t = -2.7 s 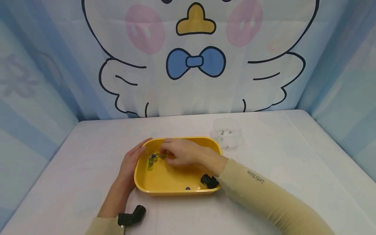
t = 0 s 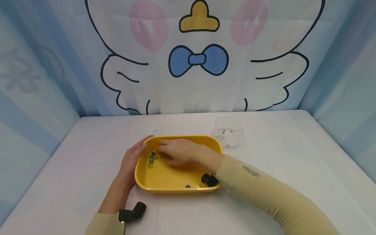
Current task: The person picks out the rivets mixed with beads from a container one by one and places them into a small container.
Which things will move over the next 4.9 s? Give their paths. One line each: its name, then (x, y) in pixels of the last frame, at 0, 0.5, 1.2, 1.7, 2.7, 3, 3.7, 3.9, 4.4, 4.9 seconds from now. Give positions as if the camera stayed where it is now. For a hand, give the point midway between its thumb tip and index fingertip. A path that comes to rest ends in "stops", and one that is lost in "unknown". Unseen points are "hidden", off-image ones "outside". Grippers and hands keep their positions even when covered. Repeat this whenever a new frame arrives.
right hand: (163, 157) (161, 157) (160, 158) (159, 156) (160, 158) (161, 161) (160, 162) (159, 160) (159, 165) (159, 170)

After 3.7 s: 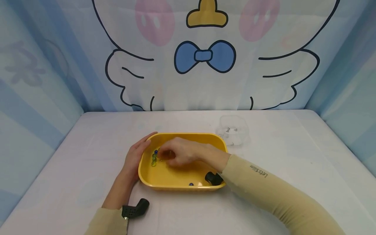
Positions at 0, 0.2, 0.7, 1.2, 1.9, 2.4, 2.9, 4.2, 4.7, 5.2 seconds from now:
small metal rivet: hidden hidden (161, 163) (162, 166) (166, 169) (168, 163) (169, 154) (181, 138) (188, 130) (200, 124)
right hand: (164, 159) (163, 158) (163, 163) (163, 167) (168, 168) (170, 162) (172, 154) (182, 138) (189, 130) (201, 124)

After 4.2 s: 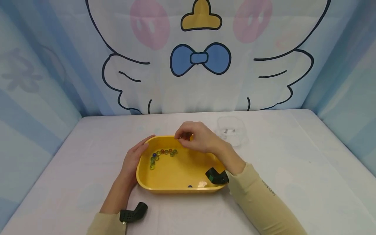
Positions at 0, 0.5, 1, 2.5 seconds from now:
small metal rivet: (178, 140) (185, 131) (197, 125) (229, 117)
right hand: (179, 139) (186, 132) (198, 126) (231, 118)

